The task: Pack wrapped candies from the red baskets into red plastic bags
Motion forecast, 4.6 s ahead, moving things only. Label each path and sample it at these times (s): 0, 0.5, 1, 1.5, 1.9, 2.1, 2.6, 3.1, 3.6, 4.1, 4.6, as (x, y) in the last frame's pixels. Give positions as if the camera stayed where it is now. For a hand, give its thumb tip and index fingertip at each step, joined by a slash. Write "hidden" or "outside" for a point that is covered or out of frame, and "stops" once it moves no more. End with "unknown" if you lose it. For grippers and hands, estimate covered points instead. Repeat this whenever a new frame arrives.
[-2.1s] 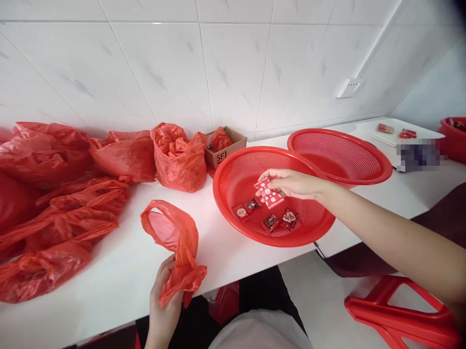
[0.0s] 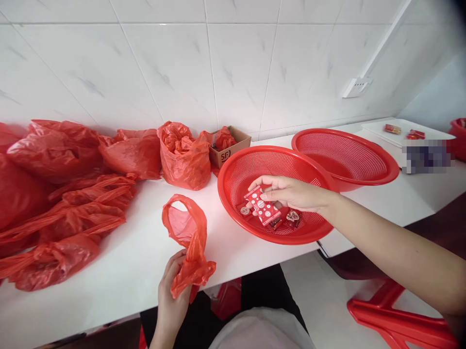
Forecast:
red plastic bag with handles: (189, 244) (189, 244) (190, 244) (191, 244) (191, 244) (191, 244) (192, 244) (192, 244) (187, 247) (191, 256) (183, 266)
red polka-dot candy packet: (263, 207) (264, 210) (262, 207) (263, 213) (263, 213) (263, 213) (260, 208) (261, 196) (264, 209) (267, 223) (267, 223)
left hand: (192, 269)/(193, 256) (192, 270)/(193, 257) (191, 271)/(193, 258) (192, 271)/(193, 257) (191, 272)/(193, 258) (192, 271)/(193, 257) (193, 272)/(194, 258) (193, 272)/(194, 259) (197, 273)/(197, 259) (187, 277)/(184, 256) (163, 278)/(139, 253)
right hand: (259, 197)/(251, 192) (255, 200)/(241, 196) (251, 204)/(235, 197) (252, 215)/(233, 200) (251, 214)/(234, 200) (251, 213)/(235, 201) (249, 209)/(241, 198) (254, 193)/(251, 186) (241, 233)/(237, 234) (221, 260)/(227, 273) (225, 263)/(215, 255)

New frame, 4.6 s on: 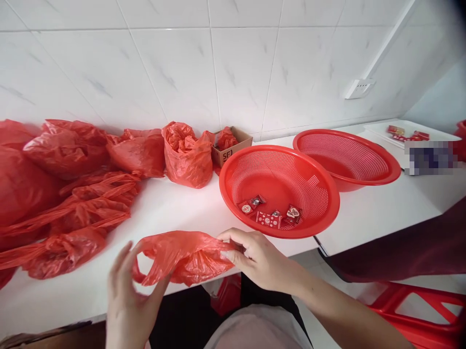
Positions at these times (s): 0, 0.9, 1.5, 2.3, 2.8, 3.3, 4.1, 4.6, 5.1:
red plastic bag with handles: (186, 258) (191, 269) (182, 266) (178, 263) (180, 269) (178, 270) (177, 271) (176, 270) (171, 274)
red polka-dot candy packet: (268, 220) (268, 220) (268, 220) (268, 220) (261, 214) (216, 216) (189, 264) stops
small dark red wrapped candy: (256, 202) (191, 209) (175, 258) (175, 258) (175, 258) (175, 258) (175, 258) (175, 258) hidden
dark brown and pink wrapped candy: (276, 214) (276, 214) (276, 214) (276, 214) (276, 214) (276, 214) (276, 214) (268, 213) (263, 212)
dark red candy with white emblem: (293, 214) (293, 214) (293, 214) (293, 214) hidden hidden (281, 202) (218, 219) (174, 253)
left hand: (166, 270)/(144, 245) (149, 255)/(170, 258) (118, 267)/(133, 245) (119, 267)/(131, 239) (115, 271)/(132, 245) (114, 276)/(129, 249) (114, 275)/(128, 248) (111, 278)/(126, 250) (108, 276)/(127, 250)
right hand: (225, 254)/(215, 247) (195, 208)/(181, 205) (207, 206)/(198, 206) (191, 234)/(185, 223) (259, 214)/(262, 214) (207, 207)/(204, 206) (283, 209)/(285, 209) (214, 211)/(208, 208) (271, 223)/(268, 221)

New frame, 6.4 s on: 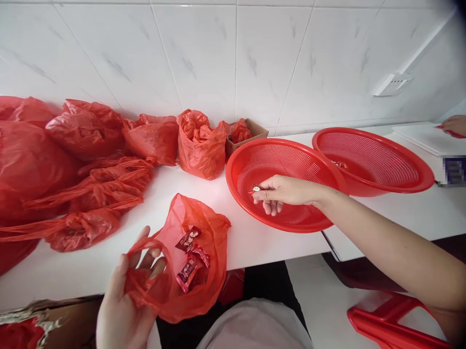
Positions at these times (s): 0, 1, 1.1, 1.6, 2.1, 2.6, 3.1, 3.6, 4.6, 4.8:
red plastic bag with handles: (185, 262) (185, 265) (186, 264) (186, 263) (166, 253) (177, 246) (152, 249) (172, 270) (180, 266) (185, 278)
red polka-dot candy packet: (199, 256) (199, 256) (199, 256) (199, 256) hidden hidden hidden (176, 270) hidden hidden
dark red candy with white emblem: (189, 238) (189, 238) (189, 238) (189, 238) hidden hidden hidden (196, 268) hidden hidden
left hand: (129, 259)/(145, 233) (111, 271)/(133, 246) (116, 271)/(135, 248) (132, 281)/(136, 285) (56, 268)/(75, 253) (115, 255)/(120, 238) (51, 206)/(45, 177) (50, 197)/(62, 187) (156, 241)/(177, 190) (196, 215)/(199, 213)
right hand: (253, 196)/(261, 205) (219, 247)/(226, 229) (221, 245)/(228, 235) (216, 240)/(214, 232) (231, 194)/(228, 191) (236, 205)/(225, 205) (266, 189)/(256, 168) (240, 289)/(214, 224) (158, 204)/(170, 182) (130, 205)/(121, 198)

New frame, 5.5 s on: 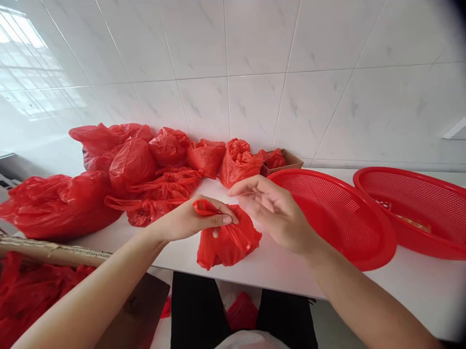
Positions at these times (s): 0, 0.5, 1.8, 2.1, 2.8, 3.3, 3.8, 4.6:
red plastic bag with handles: (227, 238) (226, 250) (218, 257) (219, 259) (225, 239) (225, 229) stops
left hand: (232, 221)/(235, 227) (207, 218)/(221, 213) (196, 234)/(207, 225) (204, 262)/(217, 237) (228, 219)/(223, 221) (227, 213)/(222, 214) (226, 215)/(224, 211) (226, 217)/(224, 212)
right hand: (240, 203)/(234, 201) (219, 211)/(215, 216) (258, 250)/(255, 240) (270, 250)/(263, 244) (243, 227)/(233, 222) (241, 217)/(234, 217) (241, 216)/(233, 213) (241, 216)/(233, 211)

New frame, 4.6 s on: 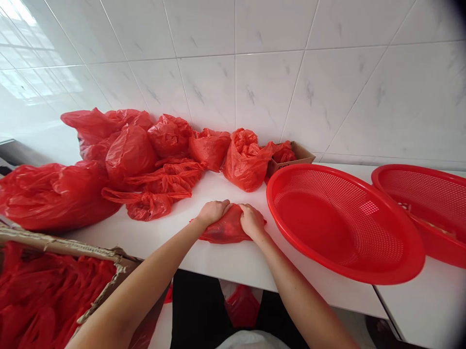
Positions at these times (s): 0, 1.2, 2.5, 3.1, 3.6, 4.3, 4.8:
red plastic bag with handles: (229, 226) (219, 236) (143, 217) (149, 206) (141, 218) (136, 215) (136, 215)
red plastic mesh basket: (344, 223) (344, 223) (344, 223) (344, 223) (344, 223) (354, 219) (431, 219)
red plastic mesh basket: (428, 211) (428, 211) (428, 211) (428, 211) (428, 211) outside (455, 182)
left hand: (229, 213)/(227, 207) (191, 219)/(181, 229) (134, 213)/(146, 206) (139, 196)/(155, 196) (166, 208)/(183, 192) (287, 217)/(271, 205) (338, 244)/(331, 229)
right hand: (245, 212)/(237, 207) (235, 219)/(233, 219) (231, 216)/(234, 222) (230, 216)/(233, 223) (234, 244)/(230, 246) outside outside

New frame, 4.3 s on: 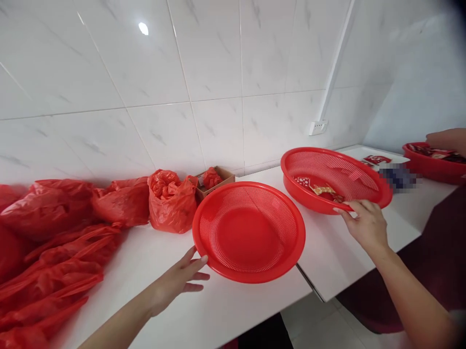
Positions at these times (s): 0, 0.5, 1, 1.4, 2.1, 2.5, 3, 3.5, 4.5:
red plastic mesh basket: (249, 232) (283, 212) (318, 192) stops
red plastic mesh basket: (335, 180) (283, 184) (215, 245) (245, 226) (279, 205) (277, 203) (282, 204) stops
open red bag stuffed with crumpled bags: (172, 202) (172, 202) (172, 202) (172, 202) (172, 202) (172, 202) (170, 205) (160, 188) (183, 210)
left hand: (206, 254)/(202, 243) (255, 255)/(254, 240) (170, 264)/(176, 259) (165, 268)/(172, 264) (168, 282)/(174, 281) (169, 284)/(176, 283) (167, 285)/(172, 273) (186, 241)/(183, 227) (196, 231)/(188, 214)
right hand: (339, 207)/(341, 204) (338, 227)/(324, 226) (267, 272)/(253, 276) (274, 262)/(265, 260) (290, 237)/(290, 230) (273, 236)/(276, 219) (168, 199)/(172, 200) (156, 181)/(153, 180) (171, 174)/(173, 178)

